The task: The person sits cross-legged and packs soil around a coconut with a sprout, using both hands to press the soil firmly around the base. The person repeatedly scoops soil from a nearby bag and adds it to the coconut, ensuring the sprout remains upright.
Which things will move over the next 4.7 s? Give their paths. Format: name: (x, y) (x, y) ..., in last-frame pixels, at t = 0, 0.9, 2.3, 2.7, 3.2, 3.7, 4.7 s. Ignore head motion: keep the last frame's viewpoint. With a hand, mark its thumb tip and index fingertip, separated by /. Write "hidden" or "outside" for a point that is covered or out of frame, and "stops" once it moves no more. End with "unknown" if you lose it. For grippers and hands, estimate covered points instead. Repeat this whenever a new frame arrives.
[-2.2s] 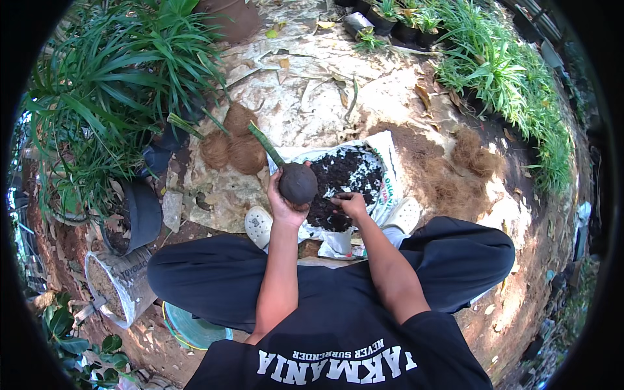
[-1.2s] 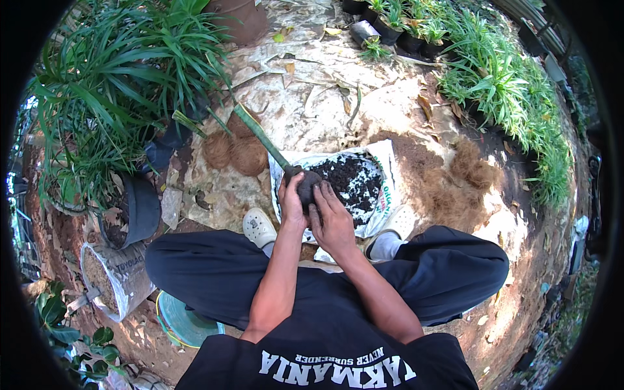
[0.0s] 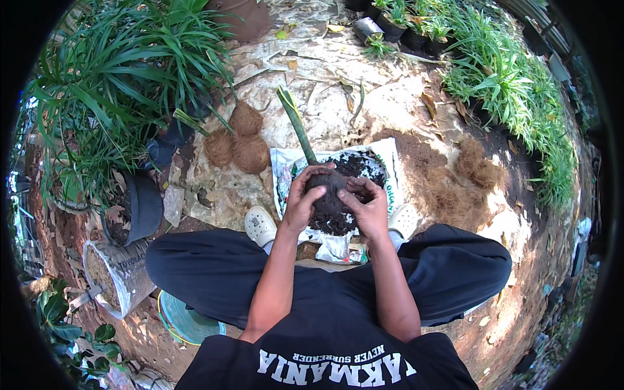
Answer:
left hand: (324, 189)/(327, 171) (323, 195)/(331, 175) (305, 174)/(314, 166) (310, 179)/(321, 172) (313, 179)/(316, 159) (325, 189)/(325, 170) (315, 179)/(293, 158)
right hand: (337, 195)/(346, 184) (335, 196)/(348, 188) (321, 207)/(332, 184) (327, 204)/(334, 182) (333, 191)/(342, 169) (332, 194)/(341, 169) (365, 174)/(342, 167)

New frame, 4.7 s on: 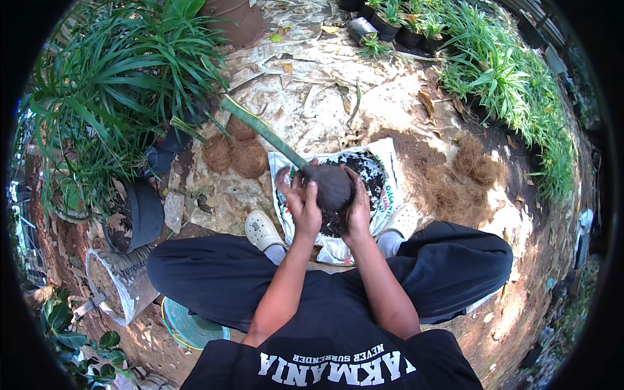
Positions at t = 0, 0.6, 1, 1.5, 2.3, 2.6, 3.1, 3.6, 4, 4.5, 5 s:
dark soil ball with green sprout: (330, 186) (333, 198) (316, 186) (312, 192) (307, 194) (307, 193) (308, 191) (303, 193) (317, 188) stops
left hand: (312, 183)/(290, 163) (325, 185)/(318, 169) (327, 185)/(301, 162) (293, 177)/(299, 164) (284, 176)/(307, 164) (285, 175)/(306, 168) (288, 173)/(304, 166) (286, 175)/(303, 165) (296, 172)/(311, 160) (324, 199)/(324, 176) (325, 193)/(323, 180)
right hand: (362, 175)/(339, 169) (372, 176)/(342, 177) (362, 167)/(322, 169) (332, 220)/(330, 212) (334, 215)/(334, 211) (333, 195)/(334, 192) (337, 188)/(342, 179) (323, 212)/(322, 188) (331, 199)/(336, 177) (334, 197)/(338, 183) (334, 198)/(338, 187)

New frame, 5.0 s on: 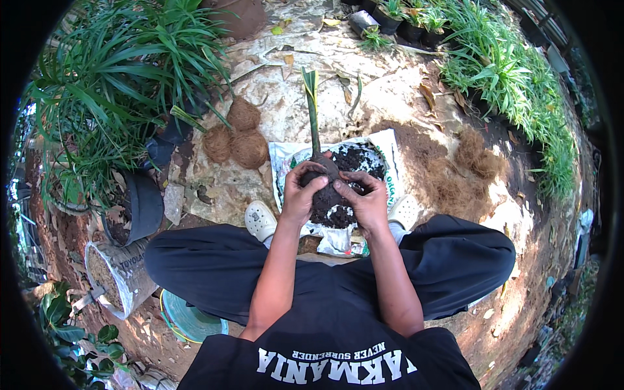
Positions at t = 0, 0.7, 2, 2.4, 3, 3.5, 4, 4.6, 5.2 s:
dark soil ball with green sprout: (321, 178) (322, 181) (320, 179) (322, 179) (324, 182) (323, 182) (326, 181) (335, 193) (340, 194)
left hand: (325, 181)/(324, 168) (329, 192)/(328, 171) (323, 183)/(322, 166) (317, 183)/(323, 168) (314, 187)/(328, 160) (314, 179)/(325, 163) (323, 182)/(331, 160) (333, 183)/(321, 150) (342, 185)/(336, 168)
right hand: (335, 186)/(339, 176) (337, 185)/(345, 175) (328, 191)/(338, 178) (335, 182)/(342, 168) (331, 191)/(339, 173) (334, 184)/(339, 172) (336, 186)/(342, 172) (368, 167)/(342, 170) (368, 168)/(346, 175)

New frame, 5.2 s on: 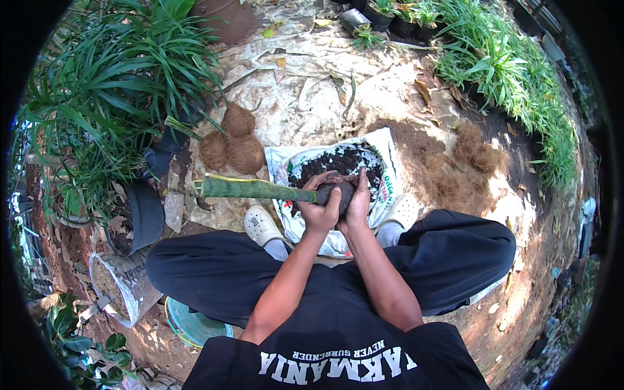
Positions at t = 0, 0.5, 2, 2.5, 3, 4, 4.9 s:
dark soil ball with green sprout: (335, 197) (335, 199) (330, 195) (334, 195) (332, 196) (304, 189) (304, 188)
left hand: (337, 188)/(330, 171) (334, 191)/(337, 175) (324, 186)/(328, 174) (331, 191)/(330, 179) (329, 189)/(329, 177) (274, 175)/(297, 163) (285, 172)/(300, 169)
right hand: (364, 169)/(342, 178) (356, 169)/(330, 176) (356, 164)/(329, 169) (357, 164)/(331, 171) (354, 164)/(328, 170) (310, 209)/(307, 194) (324, 197)/(326, 191)

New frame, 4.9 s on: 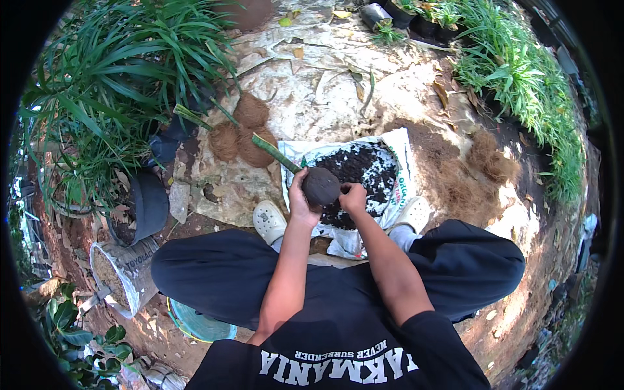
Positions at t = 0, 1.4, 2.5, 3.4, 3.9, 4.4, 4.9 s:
dark soil ball with green sprout: (320, 186) (337, 180) (343, 179) (340, 177) (338, 178) (343, 175) (350, 179)
left hand: (300, 169)/(316, 167) (323, 166)/(323, 154) (340, 185)/(340, 157) (340, 183)/(339, 157) (341, 176)/(336, 158) (344, 191)/(339, 152) (341, 184)/(323, 148)
right hand: (336, 194)/(338, 189) (343, 191)/(351, 170) (352, 193)/(361, 174) (353, 189)/(361, 177) (340, 202)/(358, 178) (354, 192)/(363, 168) (387, 169)/(358, 164)

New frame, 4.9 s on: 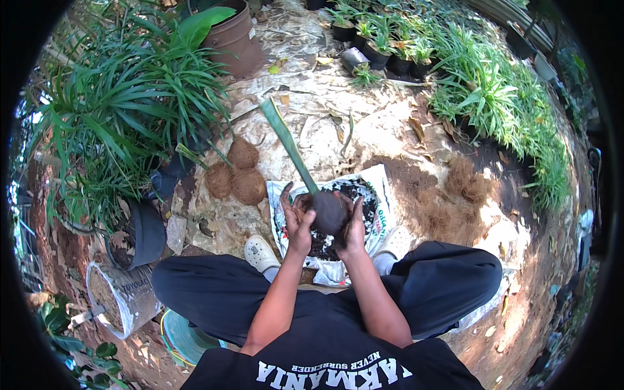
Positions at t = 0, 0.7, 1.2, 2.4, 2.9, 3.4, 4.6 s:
dark soil ball with green sprout: (328, 211) (334, 227) (331, 230) (323, 213) (283, 207) (289, 212) (297, 211)
left hand: (318, 213)/(303, 184) (342, 226)/(333, 209) (328, 221)/(328, 205) (326, 206)/(317, 193) (285, 199)/(273, 192) (291, 202)/(280, 195) (300, 201)/(291, 194)
right hand: (361, 199)/(335, 198) (358, 204)/(333, 208) (355, 202)/(331, 207) (357, 196)/(319, 197) (305, 235)/(302, 222) (327, 224)/(323, 220) (352, 221)/(358, 210)

